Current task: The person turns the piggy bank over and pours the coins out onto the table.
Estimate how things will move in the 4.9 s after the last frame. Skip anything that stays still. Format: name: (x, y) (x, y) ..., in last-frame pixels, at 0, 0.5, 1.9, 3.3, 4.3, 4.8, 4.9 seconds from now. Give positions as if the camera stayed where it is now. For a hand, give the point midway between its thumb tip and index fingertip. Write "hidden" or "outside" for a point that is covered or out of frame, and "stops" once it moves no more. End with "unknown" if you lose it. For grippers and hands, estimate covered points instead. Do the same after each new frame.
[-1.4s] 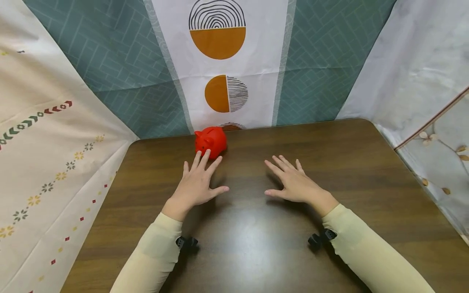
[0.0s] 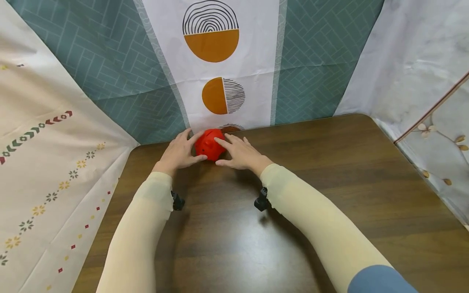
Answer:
red piggy bank: (211, 144) (210, 144) (219, 157) (247, 171) stops
left hand: (202, 144) (204, 147) (215, 159) (246, 176) stops
right hand: (214, 150) (206, 150) (217, 161) (248, 178) (252, 175) stops

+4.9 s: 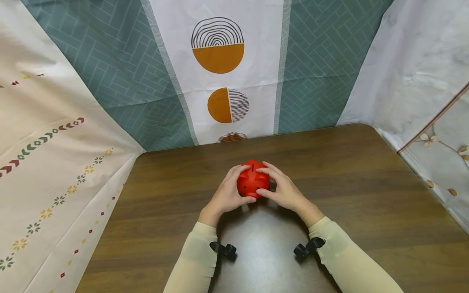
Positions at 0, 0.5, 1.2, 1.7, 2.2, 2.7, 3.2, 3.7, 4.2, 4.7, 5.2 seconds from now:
red piggy bank: (253, 180) (255, 175) (261, 171) (263, 171) (262, 174) (259, 172) (258, 172) (261, 173) (264, 177) (263, 176) (258, 173)
left hand: (251, 183) (250, 176) (255, 174) (256, 177) (258, 179) (255, 174) (253, 173) (256, 175) (262, 184) (262, 183) (257, 178)
right hand: (254, 181) (258, 175) (268, 163) (271, 160) (272, 161) (267, 165) (260, 175) (263, 172) (265, 169) stops

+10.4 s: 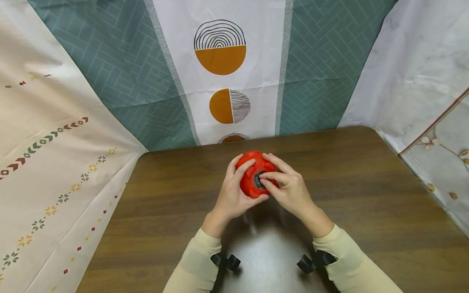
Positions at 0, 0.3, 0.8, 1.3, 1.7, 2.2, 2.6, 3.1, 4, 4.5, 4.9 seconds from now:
right hand: (260, 179) (259, 179) (258, 180) (259, 183) (258, 185) (259, 181) (260, 181) (260, 180) (259, 185) stops

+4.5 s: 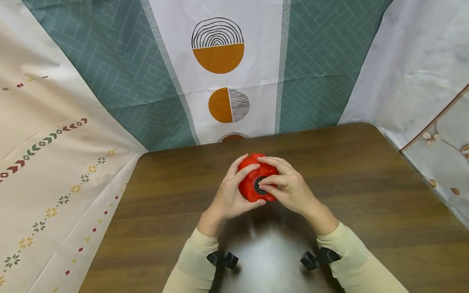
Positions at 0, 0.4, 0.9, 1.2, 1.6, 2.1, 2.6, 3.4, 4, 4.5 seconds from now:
red piggy bank: (258, 178) (258, 178) (257, 175) (257, 175) (256, 175) (255, 174) (249, 172) stops
round black plug: (262, 186) (262, 186) (261, 184) (261, 184) (260, 183) (261, 182) (272, 178) (324, 180) (331, 177) (331, 179)
left hand: (260, 185) (260, 185) (259, 182) (259, 182) (258, 182) (256, 180) (251, 177) stops
right hand: (258, 188) (258, 187) (257, 183) (257, 183) (257, 184) (258, 184) (270, 180) (322, 182) (329, 179) (328, 180)

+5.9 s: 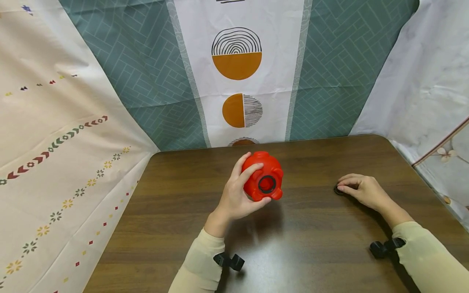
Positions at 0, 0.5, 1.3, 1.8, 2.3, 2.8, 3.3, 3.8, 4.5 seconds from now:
red piggy bank: (263, 177) (264, 177) (266, 178) (276, 186) (278, 184) (273, 185) (271, 186) (270, 180) (270, 180)
right hand: (337, 187) (309, 176) (272, 175) (271, 179) (272, 177) (266, 182) (264, 186) (272, 175) (270, 179)

